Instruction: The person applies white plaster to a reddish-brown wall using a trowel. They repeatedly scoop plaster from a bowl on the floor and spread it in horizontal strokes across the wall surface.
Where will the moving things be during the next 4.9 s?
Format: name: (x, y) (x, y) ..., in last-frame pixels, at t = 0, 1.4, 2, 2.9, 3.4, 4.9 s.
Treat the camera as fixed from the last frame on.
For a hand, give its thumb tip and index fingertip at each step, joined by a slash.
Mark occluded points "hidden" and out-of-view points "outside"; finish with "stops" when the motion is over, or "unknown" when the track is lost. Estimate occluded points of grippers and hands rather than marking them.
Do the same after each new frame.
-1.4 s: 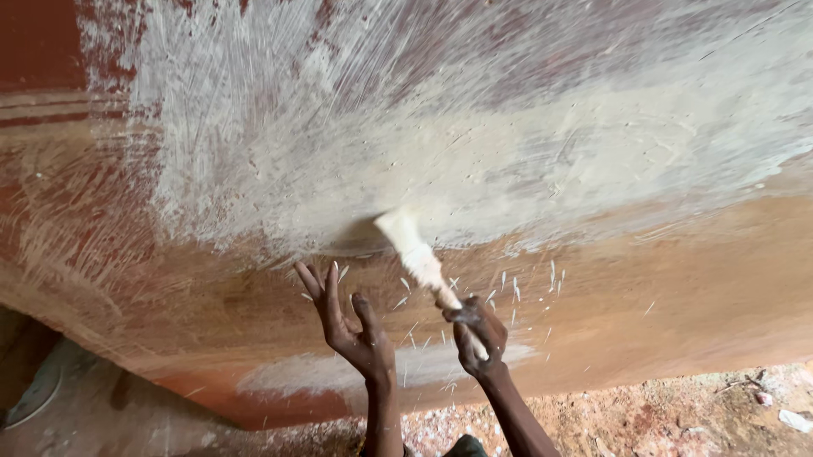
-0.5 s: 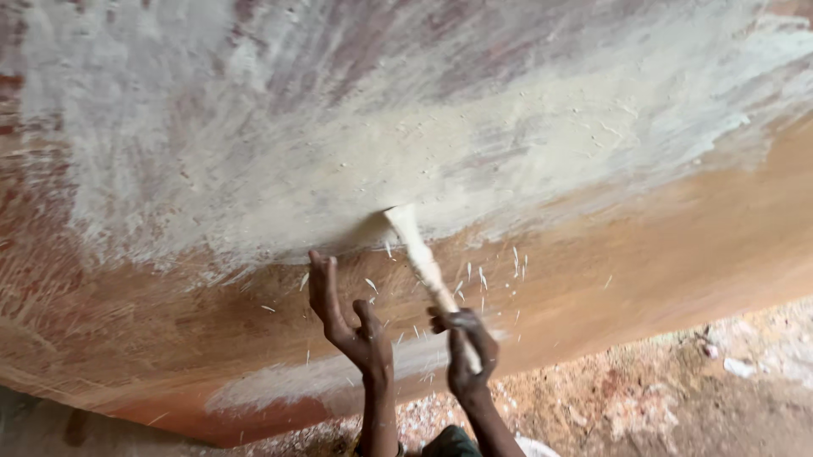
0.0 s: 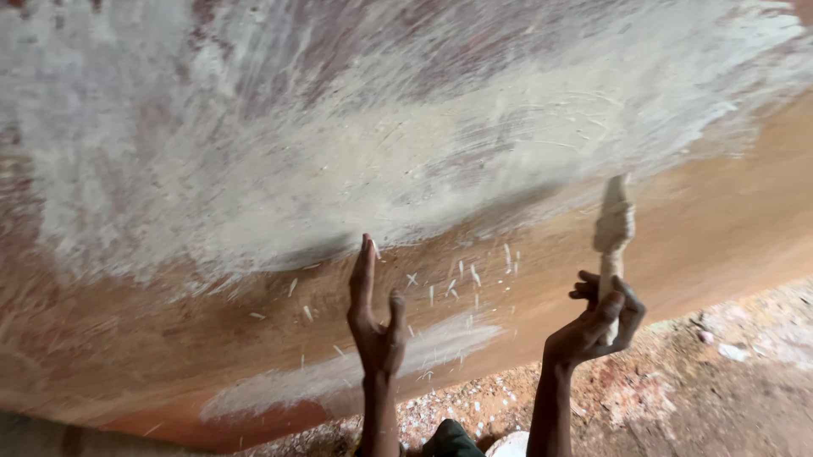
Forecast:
plaster-coated paintbrush: (612, 248) (464, 205) (366, 244) (439, 222) (530, 209) (455, 224)
left hand: (395, 290)/(369, 246) (327, 288)/(310, 254) (309, 312)/(253, 310) (322, 290)/(322, 273) (335, 265)/(341, 243) (354, 296)/(358, 262)
right hand: (620, 298)/(611, 284) (489, 249)/(472, 247) (393, 306)/(388, 295) (453, 275)/(451, 248) (553, 266)/(553, 248) (473, 279)/(464, 263)

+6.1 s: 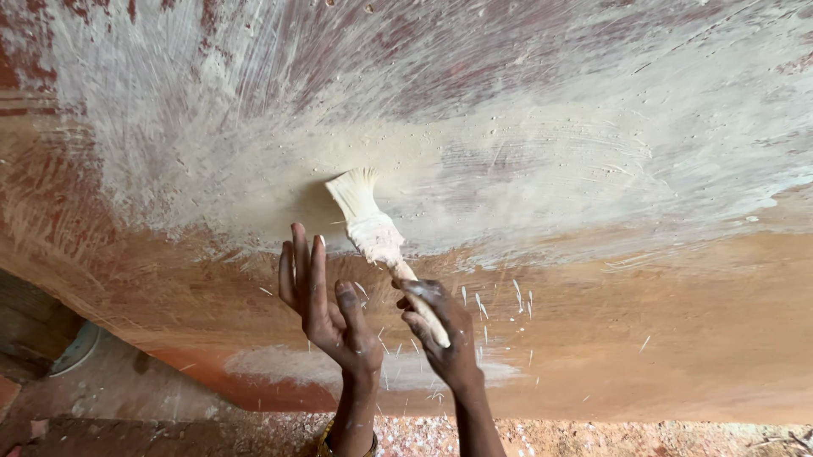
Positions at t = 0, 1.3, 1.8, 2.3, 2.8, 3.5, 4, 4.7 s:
plaster-coated paintbrush: (386, 251) (490, 229) (589, 243) (460, 246) (559, 240) (578, 252) (493, 245) (536, 234)
left hand: (342, 282)/(320, 242) (344, 231)/(330, 181) (370, 252)/(366, 211) (320, 273)/(298, 235) (328, 282)/(303, 243) (337, 276)/(318, 232) (308, 271)/(313, 227) (255, 259)/(280, 226)
right hand: (407, 312)/(404, 288) (516, 278)/(507, 259) (602, 314)/(594, 284) (478, 293)/(459, 284) (562, 300)/(554, 283) (578, 317)/(568, 302) (508, 317)/(494, 308) (550, 305)/(546, 290)

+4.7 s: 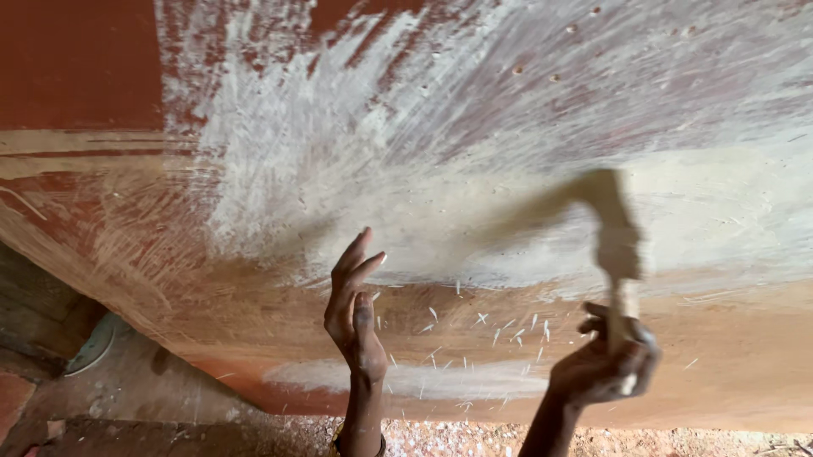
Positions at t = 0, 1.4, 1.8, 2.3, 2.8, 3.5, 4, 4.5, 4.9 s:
plaster-coated paintbrush: (620, 269) (558, 291) (621, 294) (569, 293) (621, 300) (547, 294) (661, 245) (639, 246) (636, 236)
left hand: (363, 295)/(380, 259) (388, 314)/(369, 263) (402, 309)/(409, 262) (426, 305)/(416, 251) (386, 306)/(384, 255) (418, 309)/(407, 242) (437, 260)/(420, 201) (400, 229)/(392, 171) (377, 217)/(361, 172)
right hand: (640, 342)/(627, 324) (549, 347)/(580, 348) (628, 340)/(616, 341) (568, 356)/(582, 332) (646, 369)/(617, 326) (586, 351)/(558, 342) (662, 307)/(642, 285) (669, 372)/(620, 310) (624, 302)/(614, 282)

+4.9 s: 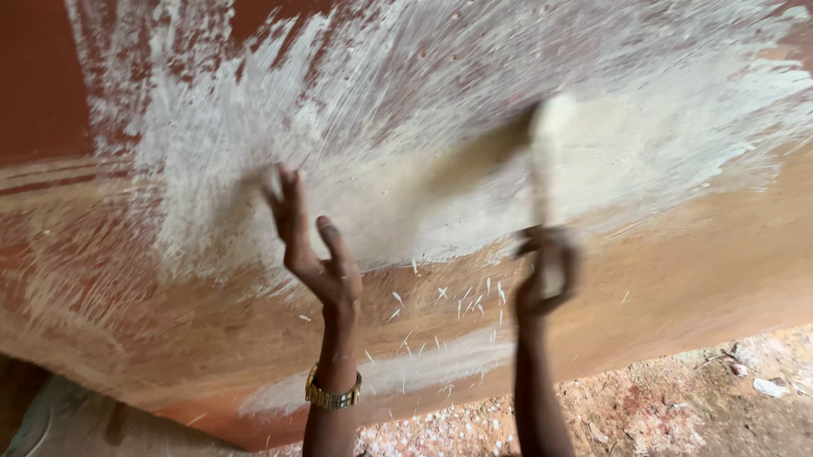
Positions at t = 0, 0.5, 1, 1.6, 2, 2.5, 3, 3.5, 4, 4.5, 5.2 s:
plaster-coated paintbrush: (545, 190) (564, 188) (469, 205) (622, 233) (483, 247) (560, 235) (570, 243) (498, 251) (593, 248) (452, 280) (456, 261)
left hand: (319, 211)/(296, 172) (384, 248)/(363, 208) (389, 207)/(354, 156) (400, 262)/(374, 210) (379, 281)/(373, 250) (395, 268)/(377, 230) (411, 269)/(402, 232) (393, 272)/(383, 235) (380, 281)/(369, 243) (390, 280)/(374, 242) (371, 288)/(352, 248)
right hand: (546, 247)/(537, 233) (587, 233)/(573, 236) (515, 281)/(478, 265) (634, 292)/(620, 274) (507, 292)/(492, 283) (559, 274)/(561, 259) (570, 280)/(569, 274) (510, 298)/(501, 292) (602, 295)/(595, 284) (484, 324)/(474, 317) (483, 314)/(474, 308)

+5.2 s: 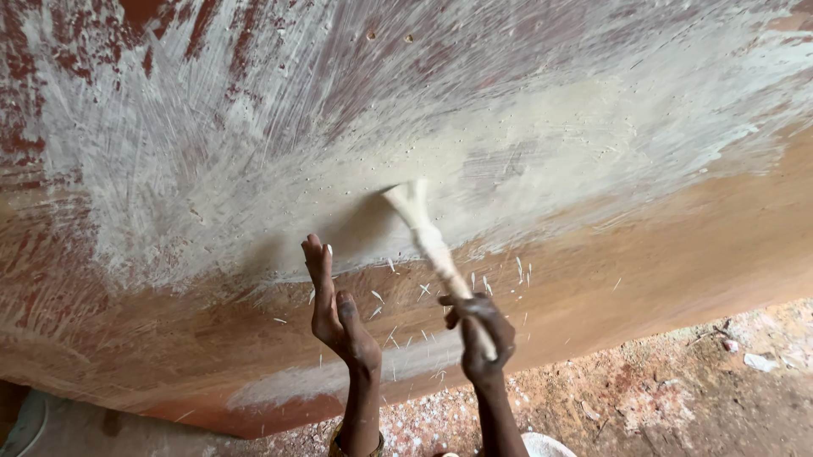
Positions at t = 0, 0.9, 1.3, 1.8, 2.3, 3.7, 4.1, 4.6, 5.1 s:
plaster-coated paintbrush: (437, 256) outside outside outside outside outside (564, 429) (564, 248) (466, 252)
left hand: (341, 292)/(321, 249) (512, 417)/(512, 383) outside/(534, 431) outside outside (513, 424)/(515, 411) (428, 395)/(440, 357) (435, 311)/(431, 277) (368, 277)/(354, 245)
right hand: (466, 312)/(456, 306) outside outside outside outside outside (600, 454)/(569, 420) (598, 311)/(588, 271) (501, 289)/(499, 269)

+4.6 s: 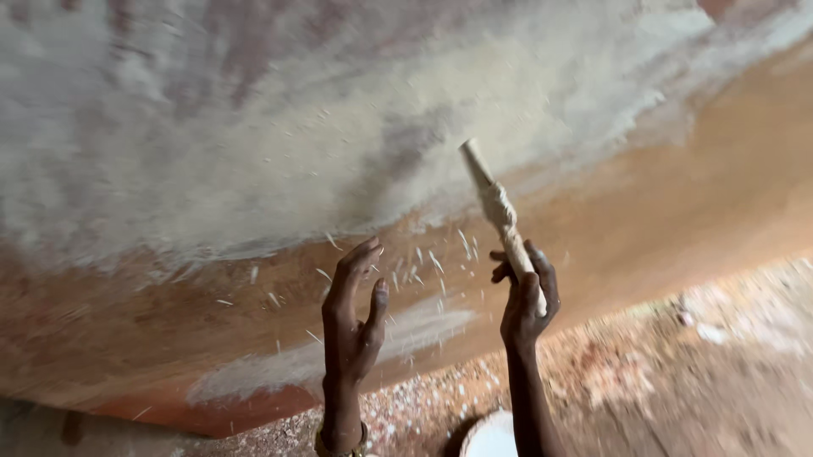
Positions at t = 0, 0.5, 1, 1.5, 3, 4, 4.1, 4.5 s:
plaster-coated paintbrush: (504, 221) (416, 231) (514, 184) (436, 222) (390, 237) (428, 222) (484, 210) (446, 217)
left hand: (380, 284)/(376, 252) (312, 254)/(300, 225) (311, 281)/(283, 248) (321, 288)/(288, 252) (331, 280)/(300, 239) (306, 277)/(288, 244) (318, 284)/(305, 246) (336, 278)/(298, 238)
right hand: (535, 277)/(529, 242) (451, 264)/(448, 245) (529, 242)/(536, 215) (458, 252)/(463, 234) (433, 272)/(424, 255) (452, 263)/(448, 249) (501, 256)/(502, 238) (466, 270)/(463, 245)

